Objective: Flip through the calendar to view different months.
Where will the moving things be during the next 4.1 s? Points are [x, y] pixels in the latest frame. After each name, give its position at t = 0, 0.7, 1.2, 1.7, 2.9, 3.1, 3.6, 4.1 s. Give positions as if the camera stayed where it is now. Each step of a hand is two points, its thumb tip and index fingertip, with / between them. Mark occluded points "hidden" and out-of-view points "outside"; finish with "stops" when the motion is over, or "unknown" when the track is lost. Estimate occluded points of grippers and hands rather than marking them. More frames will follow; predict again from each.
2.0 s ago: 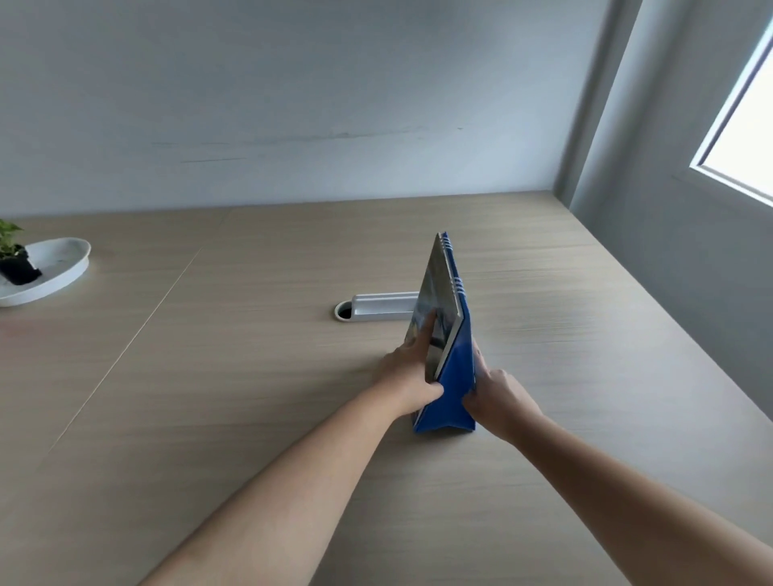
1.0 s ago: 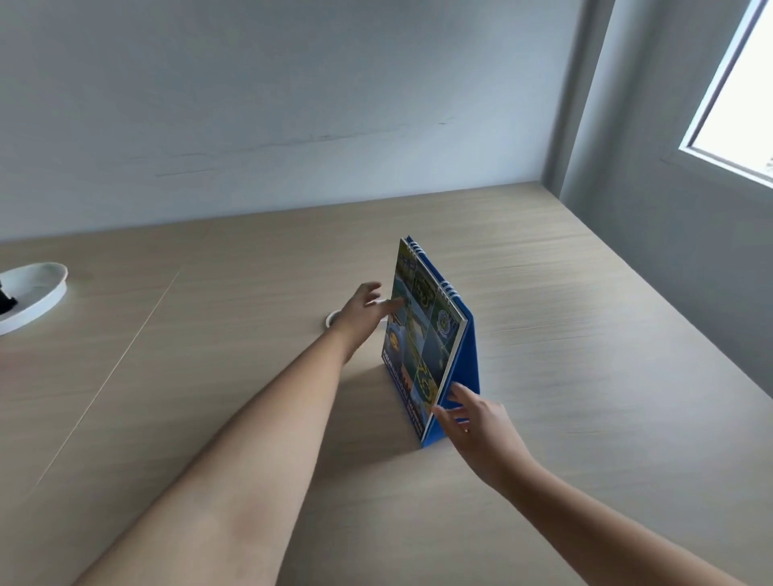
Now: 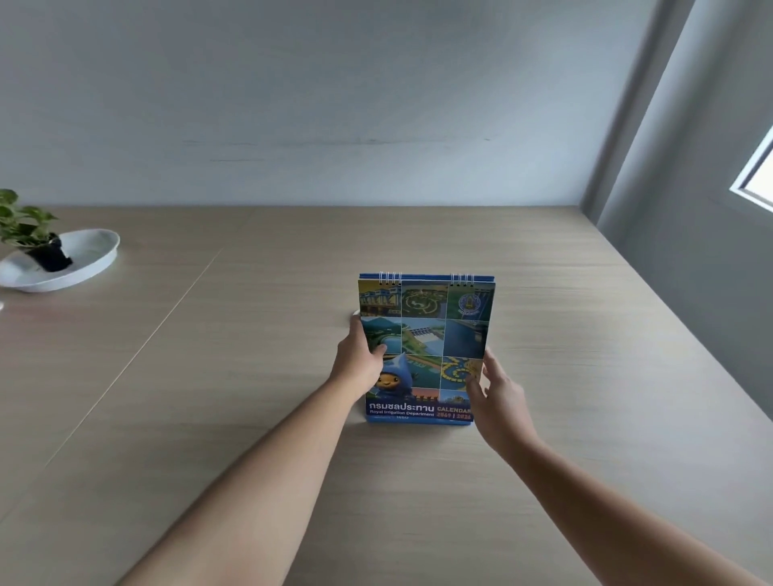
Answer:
blue spiral-bound desk calendar: [424, 350] [425, 353] [429, 354] [427, 363] [430, 357] [429, 362] [435, 375] [436, 365]
left hand: [381, 344]/[367, 319] [377, 318]/[387, 303] [379, 312]/[381, 304] [378, 319]/[379, 312] [387, 323]/[384, 313] [386, 325]/[383, 316] [371, 319]/[390, 307] [387, 313]/[395, 309]
right hand: [470, 375]/[479, 340] [531, 204]/[485, 223] [470, 356]/[484, 318] [467, 366]/[478, 341] [477, 381]/[492, 331] [479, 372]/[489, 363] [506, 340]/[504, 338] [485, 252]/[485, 240]

